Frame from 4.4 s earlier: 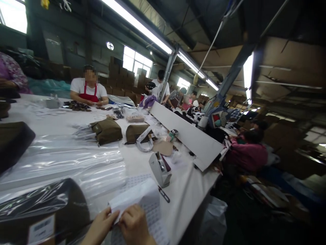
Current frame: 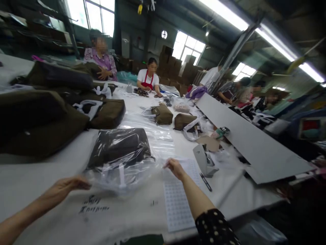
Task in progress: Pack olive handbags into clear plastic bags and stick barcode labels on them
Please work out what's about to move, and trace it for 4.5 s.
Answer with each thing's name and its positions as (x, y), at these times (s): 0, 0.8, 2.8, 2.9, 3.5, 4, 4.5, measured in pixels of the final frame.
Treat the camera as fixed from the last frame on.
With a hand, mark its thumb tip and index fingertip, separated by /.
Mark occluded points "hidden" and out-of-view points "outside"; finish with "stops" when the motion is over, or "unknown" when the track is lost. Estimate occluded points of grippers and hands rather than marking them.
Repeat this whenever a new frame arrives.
olive handbag with wrapped handles: (120, 150) (118, 157) (122, 161) (124, 162) (117, 164) (128, 158) (126, 165)
clear plastic bag: (121, 162) (116, 173) (123, 174) (126, 176) (118, 178) (127, 174) (123, 180)
left hand: (82, 184)/(87, 190) (71, 196)/(78, 196) (118, 179)/(109, 169) (118, 179)/(109, 169) (115, 180)/(106, 171) (107, 199)/(110, 182) (86, 225)/(94, 219)
right hand: (168, 160)/(169, 164) (121, 217)/(122, 220) (199, 163)/(201, 169) (172, 162)/(174, 165) (135, 151)/(134, 143) (149, 202)/(146, 205) (147, 195)/(147, 197)

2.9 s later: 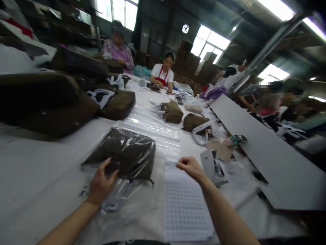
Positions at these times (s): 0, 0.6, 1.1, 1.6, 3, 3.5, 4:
olive handbag with wrapped handles: (125, 155) (118, 156) (130, 152) (126, 159) hidden hidden hidden
clear plastic bag: (125, 170) (117, 170) (126, 168) (121, 174) hidden hidden hidden
left hand: (116, 171)/(109, 160) (113, 172)/(106, 162) (102, 190)/(107, 173) (78, 212)/(87, 208) unknown
right hand: (175, 164)/(177, 168) (137, 145)/(137, 137) (144, 202)/(141, 205) (143, 195)/(143, 197) (224, 178)/(225, 176) (232, 179)/(228, 182) (194, 165)/(195, 170)

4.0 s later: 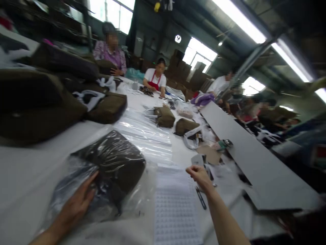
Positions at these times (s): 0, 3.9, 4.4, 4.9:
olive handbag with wrapped handles: (165, 117) (162, 117) (150, 124) (75, 170)
right hand: (185, 171)/(186, 176) (144, 116)/(144, 116) (175, 85)/(176, 93) (80, 130)/(85, 129)

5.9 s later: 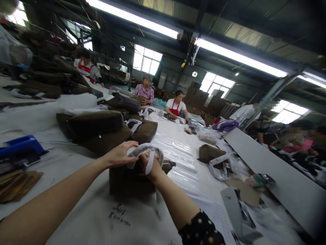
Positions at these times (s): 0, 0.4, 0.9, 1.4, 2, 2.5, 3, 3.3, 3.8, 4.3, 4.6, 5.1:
olive handbag with wrapped handles: (135, 176) (140, 177) (173, 192) (151, 226) (155, 198) (151, 211) (151, 205) (150, 205) (150, 203) (150, 207) stops
left hand: (139, 158)/(142, 149) (157, 144)/(153, 146) (183, 152)/(185, 148) unknown

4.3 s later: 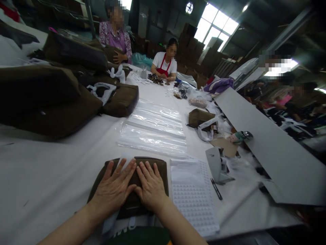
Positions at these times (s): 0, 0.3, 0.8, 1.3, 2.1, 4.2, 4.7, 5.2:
olive handbag with wrapped handles: (131, 186) (133, 183) (131, 186) (134, 173) (134, 173) (131, 187) (130, 191) (133, 201)
clear plastic bag: hidden hidden hidden (153, 131) (149, 132) (135, 168) (130, 191) (130, 221)
left hand: (138, 185)/(138, 166) (135, 177)/(136, 161) (131, 178)/(136, 161) (132, 131)/(133, 130) (139, 127)/(137, 130) (84, 186)/(91, 169) unknown
right hand: (133, 189)/(135, 168) (133, 180)/(136, 163) (137, 182)/(138, 165) (160, 141)/(162, 132) (163, 135)/(162, 133) unknown

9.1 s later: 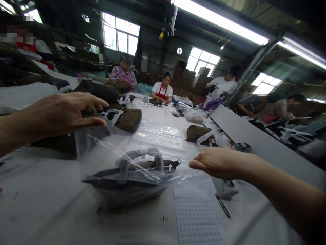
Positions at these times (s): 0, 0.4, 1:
olive handbag with wrapped handles: (131, 182) (133, 182) (137, 179)
left hand: (103, 128)/(106, 111) (83, 131)/(78, 133) (65, 123)/(77, 109)

